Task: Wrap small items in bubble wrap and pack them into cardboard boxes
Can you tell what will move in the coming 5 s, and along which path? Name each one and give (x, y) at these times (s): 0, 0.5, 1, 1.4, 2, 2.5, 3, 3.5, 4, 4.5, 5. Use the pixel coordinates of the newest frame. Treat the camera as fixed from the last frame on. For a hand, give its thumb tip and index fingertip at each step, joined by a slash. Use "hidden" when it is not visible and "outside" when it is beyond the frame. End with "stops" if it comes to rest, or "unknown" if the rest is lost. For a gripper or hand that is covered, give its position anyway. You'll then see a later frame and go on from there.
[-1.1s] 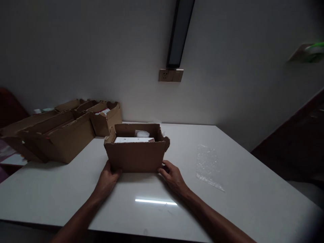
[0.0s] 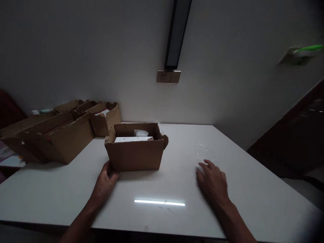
clear bubble wrap sheet: (207, 158) (195, 160) (177, 167) (174, 169) (174, 170) (174, 170) (174, 171) (174, 175) (174, 176) (170, 176) (169, 179)
left hand: (118, 170)/(115, 159) (116, 169)/(111, 158) (108, 176)/(108, 171) (144, 199)/(150, 194) (165, 213)/(171, 199) (171, 214)/(174, 204) (169, 213)/(173, 207) (169, 214)/(173, 207) (168, 213)/(173, 207) (166, 210)/(172, 204) (164, 210)/(170, 202)
right hand: (199, 169)/(197, 166) (193, 171)/(191, 173) (175, 181)/(173, 183) (172, 183)/(169, 187) (172, 188)/(167, 186) (173, 187)/(169, 184) (174, 184)/(171, 184) (180, 179)/(177, 179) (181, 179)/(179, 182) (176, 182)/(173, 184) (177, 180)/(174, 180)

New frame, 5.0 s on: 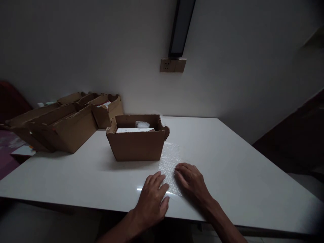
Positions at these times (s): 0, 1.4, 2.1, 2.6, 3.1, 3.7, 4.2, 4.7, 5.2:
clear bubble wrap sheet: (170, 169) (173, 171) (175, 169) (173, 171) (174, 171) (174, 169) (176, 174) (176, 171) (178, 176)
left hand: (164, 197)/(170, 190) (165, 199)/(172, 198) (165, 200)/(174, 193) (164, 187)/(171, 185) (165, 181)/(171, 176) (164, 189)/(172, 183) (166, 186)/(171, 180) (166, 181)/(172, 177) (166, 190)/(173, 185)
right hand: (178, 171)/(175, 170) (176, 181)/(173, 177) (179, 191)/(173, 187) (178, 195)/(174, 181) (190, 192)/(186, 183) (183, 188)/(175, 184) (183, 187)/(179, 183) (183, 190)/(176, 184) (186, 192)/(180, 188)

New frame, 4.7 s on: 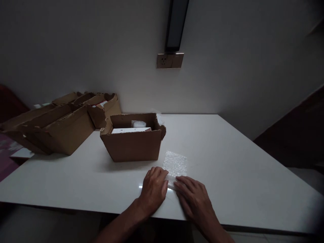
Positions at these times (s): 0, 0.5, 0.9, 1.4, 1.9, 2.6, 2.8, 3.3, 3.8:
clear bubble wrap sheet: (174, 170) (176, 176) (177, 177) (177, 179) stops
left hand: (164, 181)/(170, 177) (164, 190)/(171, 185) (165, 186)/(171, 180) (166, 184)/(171, 180) (166, 190)/(171, 178) (166, 193)/(174, 183) (167, 193)/(174, 185) (168, 189)/(174, 186) (168, 190)/(173, 185)
right hand: (182, 190)/(174, 184) (183, 192)/(178, 188) (185, 192)/(181, 185) (185, 196)/(182, 186) (184, 194)/(178, 185) (184, 195)/(179, 185) (184, 195)/(180, 186) stops

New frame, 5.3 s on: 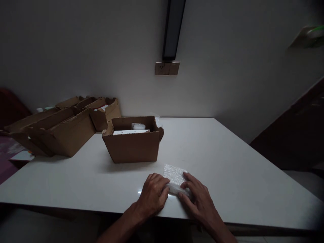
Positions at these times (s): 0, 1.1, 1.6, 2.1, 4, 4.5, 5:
cardboard box holding a white package: (133, 140) (133, 140) (133, 140) (134, 137) hidden hidden (144, 149)
clear bubble wrap sheet: (175, 180) (172, 182) (195, 158) (202, 146) hidden hidden (190, 182)
left hand: (167, 188)/(171, 185) (164, 182)/(166, 164) (127, 142)/(130, 131) (120, 140)/(126, 131) unknown
right hand: (181, 192)/(181, 187) (176, 181)/(175, 174) (190, 155)/(192, 147) (193, 142)/(196, 144) unknown

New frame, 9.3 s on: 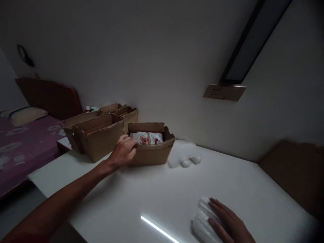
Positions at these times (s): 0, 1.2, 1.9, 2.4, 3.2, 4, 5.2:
clear bubble wrap sheet: (205, 220) (231, 214) (231, 214) (231, 214) outside outside outside
cardboard box holding snack packets: (149, 145) (156, 193) (181, 161) stops
left hand: (134, 148)/(140, 148) (142, 211)/(138, 196) (161, 176)/(158, 164) (155, 238)/(162, 213) outside outside outside/(172, 222)
right hand: (211, 221)/(208, 203) outside/(219, 220) (207, 192)/(206, 180) outside outside outside outside

